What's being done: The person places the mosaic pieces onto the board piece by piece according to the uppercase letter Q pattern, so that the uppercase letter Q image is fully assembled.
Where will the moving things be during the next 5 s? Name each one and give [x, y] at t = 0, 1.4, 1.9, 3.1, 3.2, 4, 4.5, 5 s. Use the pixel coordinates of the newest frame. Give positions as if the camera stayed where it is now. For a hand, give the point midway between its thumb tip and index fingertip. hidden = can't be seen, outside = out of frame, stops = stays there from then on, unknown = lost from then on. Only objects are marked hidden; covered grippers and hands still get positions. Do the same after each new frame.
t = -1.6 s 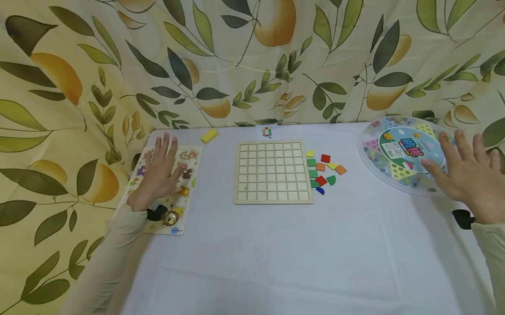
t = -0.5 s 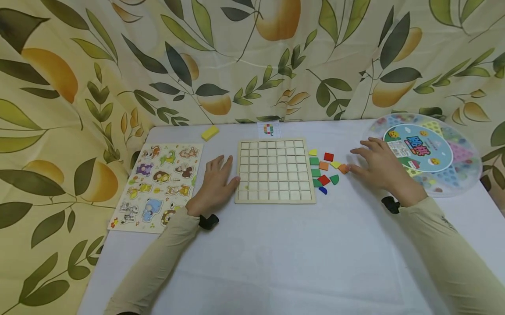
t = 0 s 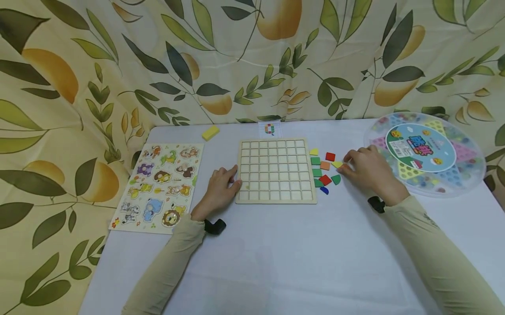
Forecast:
yellow triangle tile: [337, 164] [336, 164] [334, 157] [279, 145] [273, 146] [263, 151] stops
right hand: [350, 167] [345, 166] [344, 157] [289, 145] [285, 146] [274, 152] stops

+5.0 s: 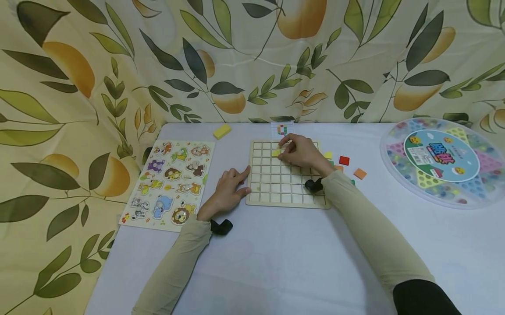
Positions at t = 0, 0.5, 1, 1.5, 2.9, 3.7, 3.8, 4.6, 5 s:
red square tile: [344, 161] [344, 161] [344, 161] [344, 162] [332, 150] [303, 148] [299, 149] [287, 153] [285, 154]
right hand: [289, 151] [321, 150] [351, 158] [358, 164] [343, 150] [313, 147] [309, 148] [298, 152] [297, 153]

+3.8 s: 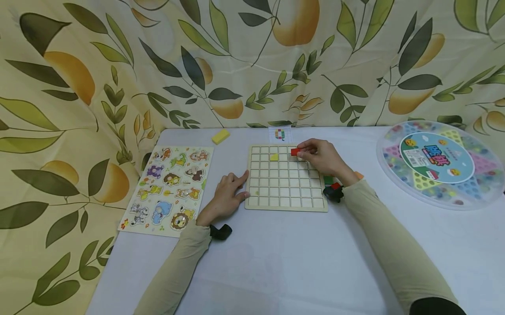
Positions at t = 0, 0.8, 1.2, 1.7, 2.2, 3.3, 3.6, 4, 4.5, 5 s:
red square tile: [296, 152] [284, 157] stops
yellow triangle tile: hidden hidden hidden hidden hidden [326, 159] [328, 158] [331, 156] [330, 154] [316, 150]
right hand: [307, 151] [296, 156] [295, 157] [295, 156] [325, 156] [336, 159] [340, 159] [341, 154] [338, 155] [325, 151]

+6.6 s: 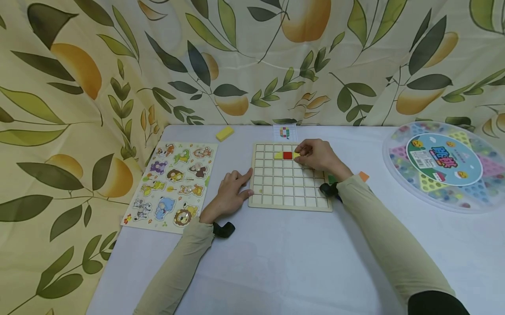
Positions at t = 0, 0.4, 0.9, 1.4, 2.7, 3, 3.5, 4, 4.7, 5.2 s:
green square tile: [331, 167] [331, 167] [331, 167] [331, 167] [335, 163] [338, 160] [337, 158] [326, 157] [310, 158] [305, 162]
right hand: [305, 156] [305, 156] [321, 154] [342, 162] [346, 165] [348, 163] [348, 158] [337, 157] [321, 158] [316, 161]

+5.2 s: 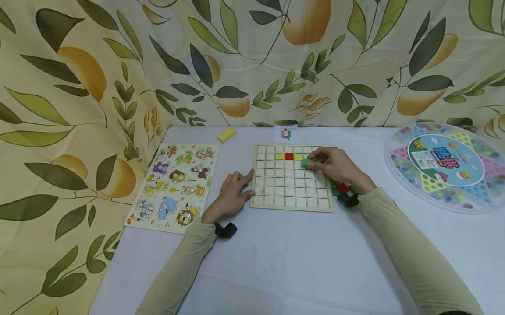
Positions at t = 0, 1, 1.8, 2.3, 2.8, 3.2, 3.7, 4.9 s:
green square tile: [335, 182] [335, 182] [335, 182] [335, 182] [335, 182] [335, 179] [335, 176] [324, 164]
right hand: [317, 162] [310, 164] [321, 165] [338, 172] [342, 178] [342, 178] [343, 177] [333, 165]

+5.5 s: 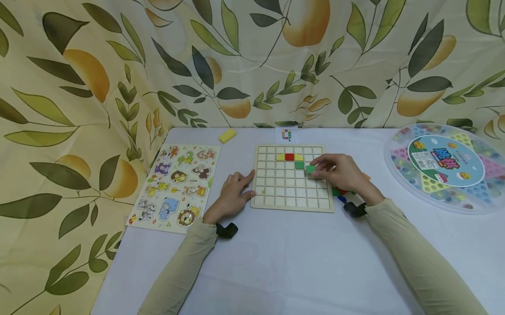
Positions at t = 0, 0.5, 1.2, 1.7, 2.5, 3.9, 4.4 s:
green square tile: [310, 169] [304, 172] [300, 173] stops
right hand: [321, 170] [313, 172] [311, 174] [312, 174] [331, 169] [351, 175] [352, 175]

